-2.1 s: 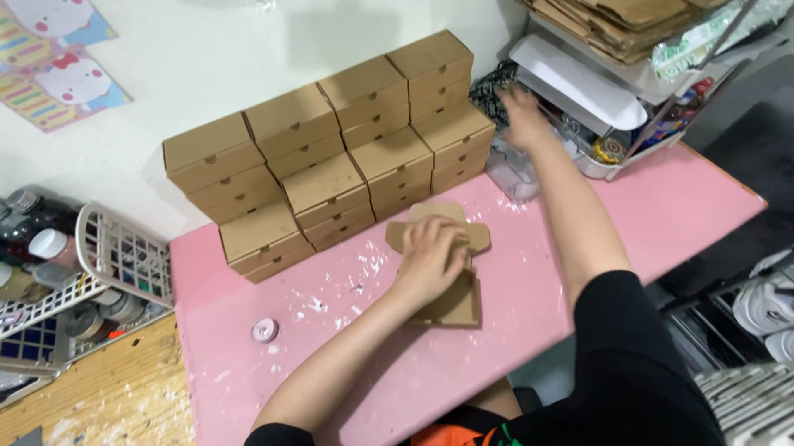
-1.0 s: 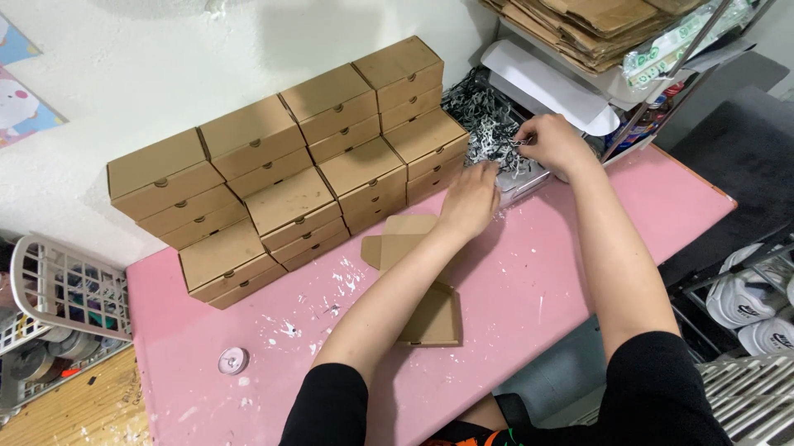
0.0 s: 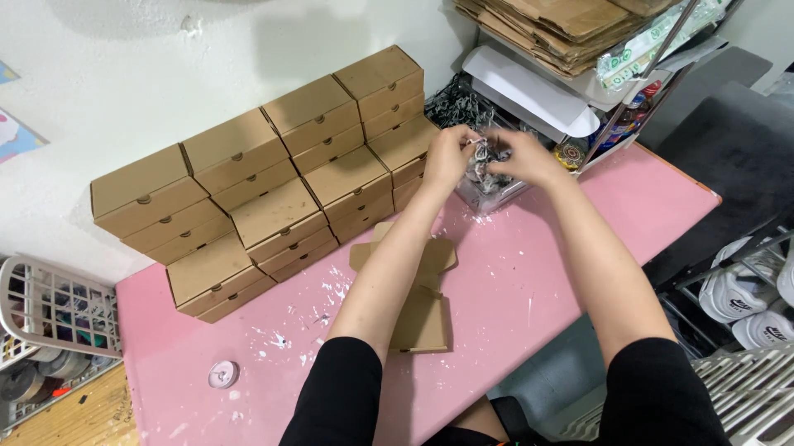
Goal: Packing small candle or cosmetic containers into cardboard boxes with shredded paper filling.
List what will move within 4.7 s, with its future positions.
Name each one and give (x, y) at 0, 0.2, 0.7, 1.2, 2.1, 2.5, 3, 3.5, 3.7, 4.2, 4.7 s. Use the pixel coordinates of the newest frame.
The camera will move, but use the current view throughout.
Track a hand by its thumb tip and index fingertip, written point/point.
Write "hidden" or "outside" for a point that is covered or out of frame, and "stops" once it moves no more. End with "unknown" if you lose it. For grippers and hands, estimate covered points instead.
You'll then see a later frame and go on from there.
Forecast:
small brown cardboard box: (419, 315) (419, 315) (419, 315) (419, 315) (398, 325) (398, 319) (394, 324) (396, 324) (392, 324) (391, 328) (383, 336)
clump of black-and-white shredded paper: (484, 156) (475, 142) (430, 136) (386, 225) (400, 337) (399, 333) (395, 334) (395, 335) (390, 337) (390, 343) (381, 350)
small clear plastic bag: hidden hidden hidden hidden hidden hidden hidden (453, 201) (433, 255) (433, 266) (411, 282)
left hand: (472, 144)/(476, 136) (460, 126)/(464, 117) (405, 126)/(410, 114) (365, 209)/(370, 200) (402, 371)/(409, 336) (402, 366)/(395, 352) (397, 362)/(397, 343) (387, 352)/(388, 338) (388, 359)/(384, 351) (384, 355)/(384, 342) (367, 343)/(370, 331)
right hand: (488, 167)/(487, 139) (514, 165)/(510, 149) (506, 162)/(505, 160) (451, 204)/(444, 166) (482, 180)/(478, 177) (467, 193)/(470, 191) (461, 172)/(467, 165) (473, 204)/(463, 197) (446, 268)/(436, 260) (428, 288)/(426, 252) (418, 289)/(406, 285)

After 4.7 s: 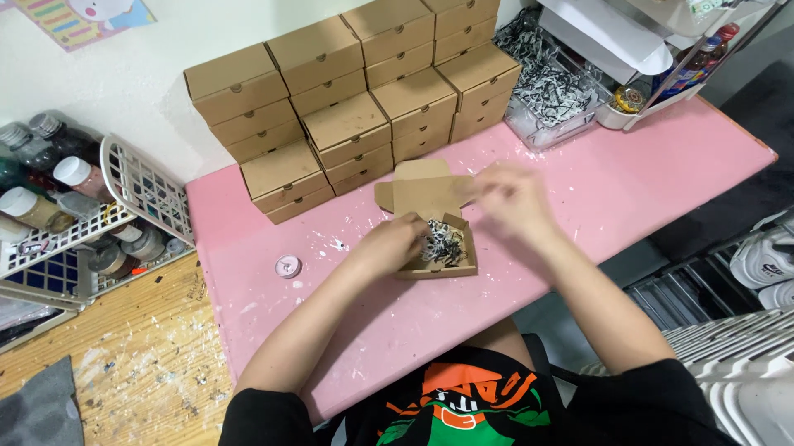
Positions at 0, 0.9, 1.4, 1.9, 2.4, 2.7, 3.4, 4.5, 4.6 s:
clump of black-and-white shredded paper: (443, 244) (436, 257) (429, 252) (418, 265) stops
small round pink candle: (288, 266) (288, 266) (288, 266) (311, 256) (333, 246) (376, 243) (367, 246) (374, 248) (376, 244)
small clear plastic bag: (474, 188) (500, 173) (495, 183) (491, 194) (459, 179) (438, 206) (398, 260) (346, 230) (342, 231)
left hand: (422, 245)/(425, 236) (433, 257)/(432, 234) (437, 282)/(434, 253) (345, 240)/(329, 222) (342, 252)/(333, 230) (382, 255)/(375, 210) (394, 244)/(389, 220) (337, 204)/(328, 204) (331, 203)/(322, 202)
right hand: (480, 195)/(469, 191) (490, 152)/(490, 153) (466, 249)/(434, 246) (494, 210)/(489, 188) (470, 193)/(484, 152) (440, 197)/(431, 195) (396, 244)/(397, 203) (389, 258)/(385, 242) (384, 255)/(384, 224)

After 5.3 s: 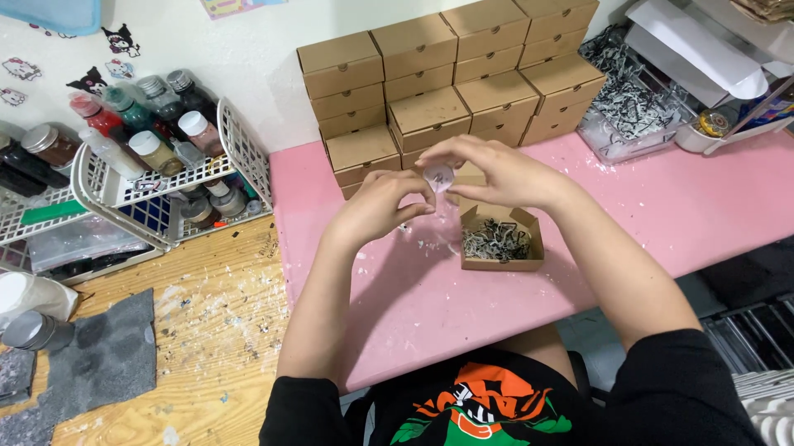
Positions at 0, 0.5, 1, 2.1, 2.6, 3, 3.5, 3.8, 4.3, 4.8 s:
small brown cardboard box: (500, 234) (500, 234) (500, 234) (500, 234) (502, 237) (511, 235) (527, 213) (515, 206) (516, 196) (513, 200)
clump of black-and-white shredded paper: (498, 240) (498, 240) (498, 240) (498, 240) (498, 240) (506, 241) (522, 220) (508, 211) (508, 197) (504, 201)
small round pink candle: (438, 176) (442, 195) (461, 201) (505, 236) (498, 244) (507, 243) (517, 225) (508, 217) (504, 209) (504, 216)
small clear plastic bag: (434, 221) (433, 227) (461, 191) (493, 233) (488, 244) (496, 242) (505, 224) (496, 219) (493, 213) (491, 219)
left hand: (430, 212)/(427, 201) (429, 208)/(432, 195) (447, 175)/(443, 172) (468, 220)/(459, 222) (473, 236)/(450, 206) (475, 277)/(462, 214) (488, 258)/(475, 187) (488, 244)/(464, 181) (481, 234)/(461, 185) (480, 230)/(454, 191)
right hand: (450, 191)/(422, 153) (461, 203)/(433, 173) (480, 218)/(472, 201) (530, 226)/(534, 231) (508, 244)/(531, 220) (530, 232)/(535, 218) (552, 200)/(559, 185) (534, 196)/(530, 190) (521, 217)/(532, 192) (533, 207)/(532, 195)

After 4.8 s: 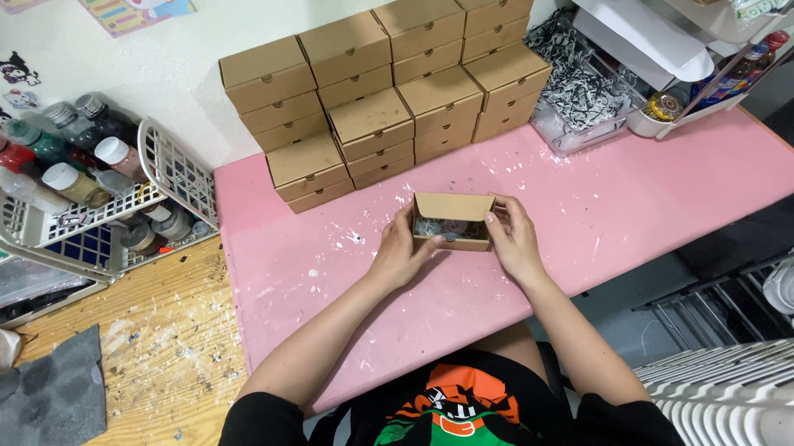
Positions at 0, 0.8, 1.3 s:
right hand: (489, 214)/(488, 200) (481, 231)/(473, 202) (481, 218)/(474, 203)

